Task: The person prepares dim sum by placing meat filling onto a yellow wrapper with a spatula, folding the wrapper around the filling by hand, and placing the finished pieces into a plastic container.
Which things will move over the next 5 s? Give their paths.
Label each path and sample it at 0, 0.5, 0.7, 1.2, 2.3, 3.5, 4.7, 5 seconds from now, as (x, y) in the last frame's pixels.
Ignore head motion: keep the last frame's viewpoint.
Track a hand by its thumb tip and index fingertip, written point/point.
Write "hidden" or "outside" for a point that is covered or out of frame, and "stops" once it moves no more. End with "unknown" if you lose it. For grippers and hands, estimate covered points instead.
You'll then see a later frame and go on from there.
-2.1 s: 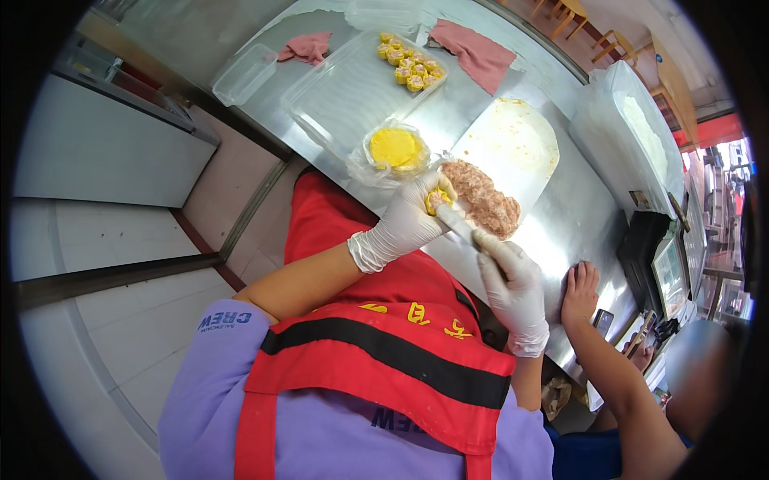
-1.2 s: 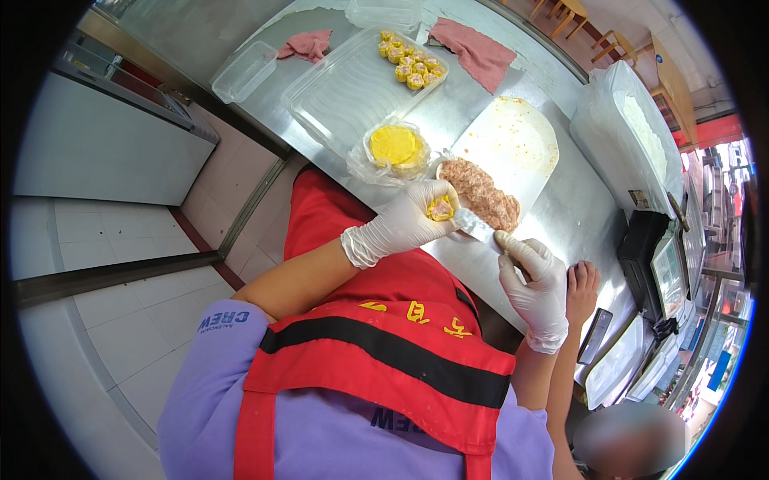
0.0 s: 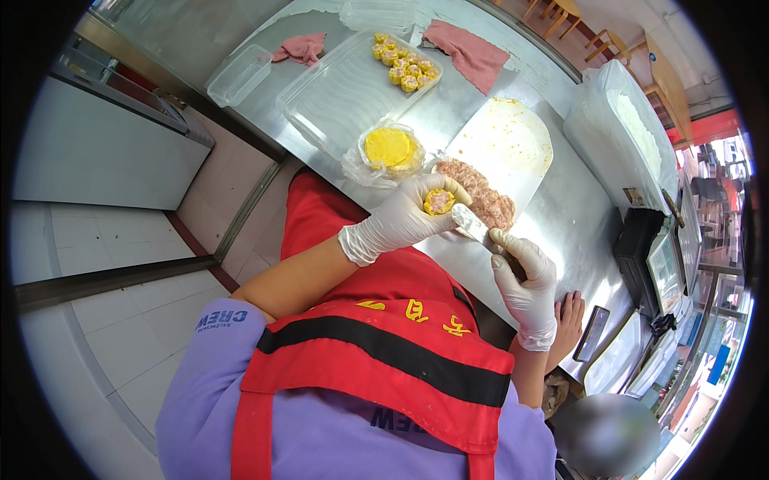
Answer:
metal spatula: (478, 230) (467, 226) (482, 234) (492, 230) (492, 223) (499, 233) stops
yellow siu mai dumpling: (439, 202) (439, 211) (436, 208) (448, 204) (368, 144) (371, 64) (376, 62) (382, 68)
left hand: (465, 222)/(462, 208) (461, 223)/(454, 212) (457, 222)/(452, 210) (467, 228)/(476, 193) (376, 142)/(383, 132) (380, 76)/(376, 64) stops
right hand: (495, 258)/(495, 233) (496, 257)/(489, 237) (504, 263)/(500, 241) (510, 262)/(512, 235) (505, 255)/(507, 234) (509, 259)/(510, 241) stops

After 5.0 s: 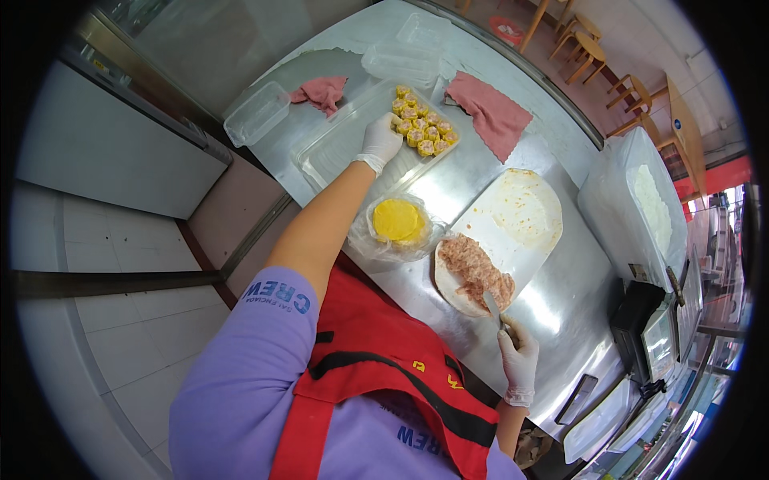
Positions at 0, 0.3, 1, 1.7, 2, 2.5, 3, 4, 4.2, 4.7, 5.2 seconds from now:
metal spatula: (494, 308) (494, 309) (467, 304) (480, 275) (460, 275) (469, 266) (475, 280) (465, 296) (459, 308) (460, 295) (494, 261)
yellow wrapper: hidden hidden hidden (412, 238) (434, 255) (445, 262) (432, 291) (436, 295) (437, 297) (436, 295) (448, 275)
small stack of yellow wrappers: (395, 220) (395, 220) (403, 219) (411, 241) (430, 259) (443, 265) (429, 294) (434, 298) (434, 300) (430, 300) (358, 227)
left hand: (398, 133)/(398, 122) (400, 136)/(406, 111) (398, 242)/(401, 202) (390, 225)/(403, 213) (417, 257)/(423, 240) (424, 281)/(434, 267) (423, 288)/(429, 289) (421, 307)/(422, 307) (419, 313)/(420, 310) (420, 296)/(426, 295) (343, 213)/(361, 204)
right hand: (502, 334)/(504, 317) (503, 335)/(505, 319) (475, 330)/(478, 311) (454, 289)/(454, 280) (439, 281)/(439, 272) (437, 277)/(436, 278) (437, 298)/(437, 294) (433, 307)/(434, 311) (431, 318)/(430, 317) (433, 307)/(433, 298) (465, 278)/(463, 280)

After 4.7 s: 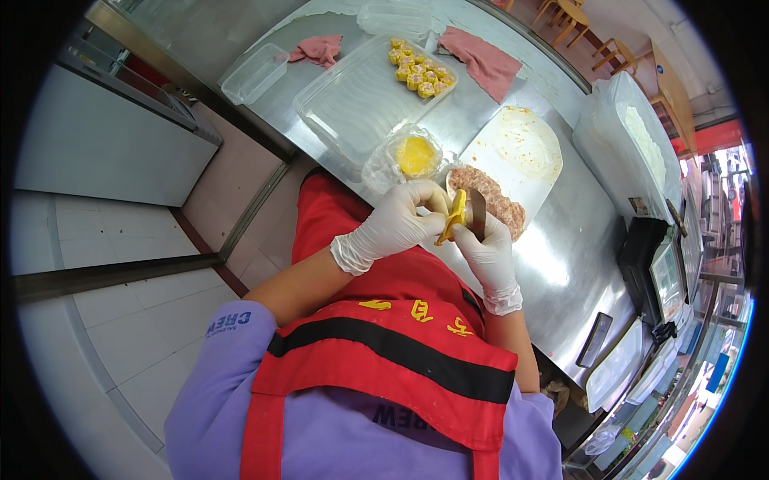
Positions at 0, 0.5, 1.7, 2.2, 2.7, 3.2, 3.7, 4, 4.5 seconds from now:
metal spatula: (478, 214) (507, 180) (484, 194) (480, 207) (469, 232) (486, 212) (479, 215) (486, 216) (483, 206)
yellow wrapper: (455, 215) (464, 197) (455, 197) (456, 215) (448, 216) (458, 223) stops
small stack of yellow wrappers: (452, 217) (370, 159) (421, 157) stops
left hand: (440, 216)/(446, 215) (354, 147)/(370, 140) (443, 204)/(448, 200) (445, 218)/(449, 217) (445, 215)/(444, 218) (450, 230)/(453, 230) (449, 226)/(451, 228) (450, 222)/(453, 223) (448, 214)/(451, 216)
right hand: (454, 228)/(452, 220) (481, 199)/(478, 201) (458, 210)/(451, 212) (454, 223)/(454, 227) (451, 232)/(451, 230) (462, 233)/(455, 234) (458, 236)/(454, 236) (461, 235)/(458, 232) (460, 227)/(458, 225)

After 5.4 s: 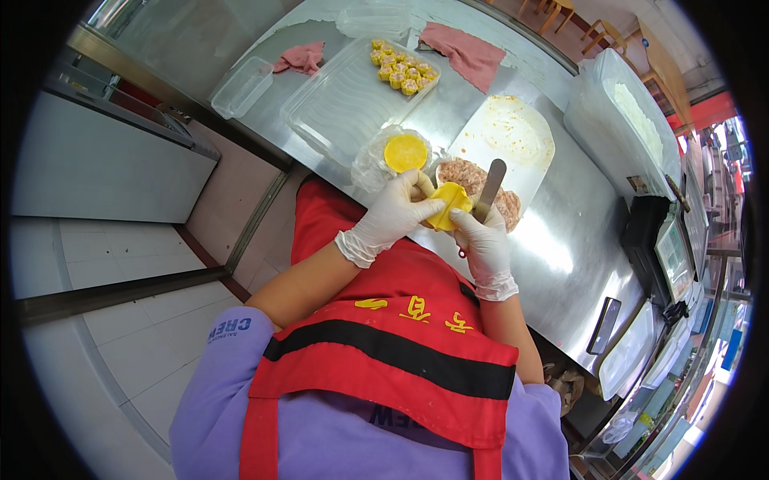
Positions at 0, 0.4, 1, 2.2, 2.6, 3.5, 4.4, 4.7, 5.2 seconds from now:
metal spatula: (489, 191) (521, 191) (503, 176) (474, 205) (478, 203) (493, 199) (496, 189) (502, 191) (502, 196)
yellow wrapper: (453, 204) (484, 208) (458, 188) (441, 202) (443, 205) (450, 213) (457, 199) (459, 202) (456, 224)
yellow wrapper: (441, 209) (404, 155) (398, 152) stops
left hand: (435, 200)/(431, 193) (395, 151)/(392, 137) (440, 206)/(445, 194) (441, 215)/(445, 215) (439, 220)/(442, 221) (437, 210)/(441, 215) (433, 186)/(442, 191) (435, 190)/(447, 194) (454, 214)/(448, 206)
right hand: (457, 209)/(462, 205) (488, 206)/(490, 193) (474, 199)/(466, 196) (449, 222)/(452, 224) (451, 223)/(451, 225) (461, 225)/(459, 219) (467, 208)/(469, 201) (469, 212)/(473, 197) (466, 210)/(473, 212)

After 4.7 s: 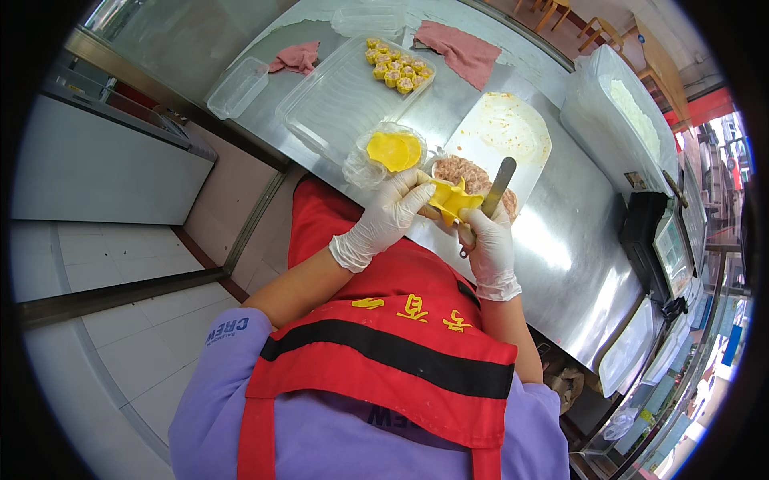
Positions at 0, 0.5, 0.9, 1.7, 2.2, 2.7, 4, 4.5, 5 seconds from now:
metal spatula: (497, 187) (497, 193) (488, 197) (507, 191) (491, 189) (504, 190) (505, 195) (466, 212) (468, 226)
yellow wrapper: (454, 199) (452, 222) (451, 218) (446, 223) (451, 216) (457, 209) (458, 197) (426, 219) (433, 227)
yellow wrapper: hidden hidden hidden hidden hidden (430, 212) (391, 152) stops
left hand: (430, 187)/(442, 191) (450, 211)/(444, 203) (442, 210)/(443, 206) (440, 205)/(430, 190) (440, 201)/(444, 176) (441, 205)/(445, 184) (431, 203)/(455, 187) (428, 200)/(429, 208) (428, 212)/(436, 220)
right hand: (465, 209)/(469, 194) (462, 207)/(469, 209) (450, 213)/(460, 205) (468, 204)/(475, 191) (461, 213)/(473, 188) (472, 208)/(484, 186) (499, 201)/(481, 183) (459, 232)/(449, 222) (455, 226)/(455, 222)

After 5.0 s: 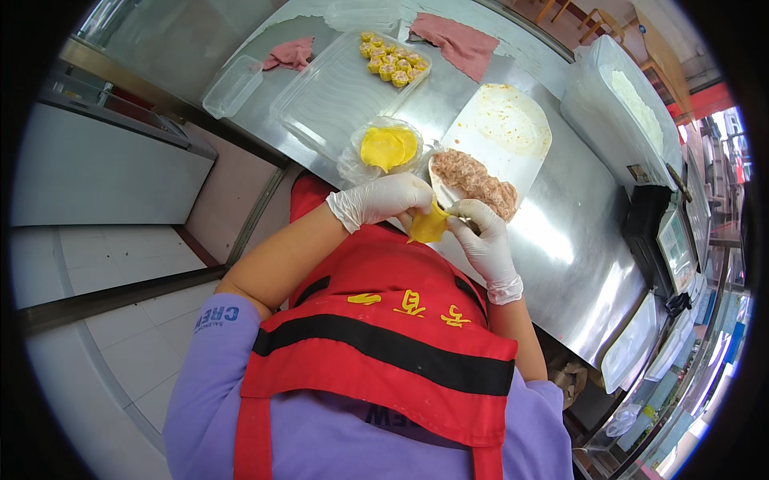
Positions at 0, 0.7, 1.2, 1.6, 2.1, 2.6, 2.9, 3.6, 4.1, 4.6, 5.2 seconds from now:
metal spatula: (466, 221) (486, 187) (488, 192) (489, 195) (503, 216) (469, 230) (447, 220) (487, 223) (466, 228) (463, 215) (456, 216)
yellow wrapper: (429, 223) (445, 203) (522, 217) (531, 216) stops
yellow wrapper: (387, 146) (387, 146) (390, 146) (384, 150) (413, 216) (436, 223) (436, 217) (417, 201) (418, 216) (419, 188) (436, 191)
left hand: (424, 207)/(433, 215) (425, 198)/(432, 194) (382, 163)/(385, 149) (376, 134)/(387, 135) (417, 201)/(422, 203) (433, 200)/(446, 208) (428, 192)/(450, 201) (414, 189)/(426, 191) (417, 196)/(430, 205) (411, 171)/(430, 169) (433, 204)/(435, 188)
right hand: (452, 221)/(452, 217) (479, 211)/(475, 208) (531, 209)/(537, 214) (493, 218)/(493, 202) (514, 238)/(513, 223) (485, 241)/(473, 227) (467, 246)/(462, 228) (500, 241)/(494, 228) (494, 245)/(480, 235) (483, 241)/(472, 228) (473, 240)/(465, 223)

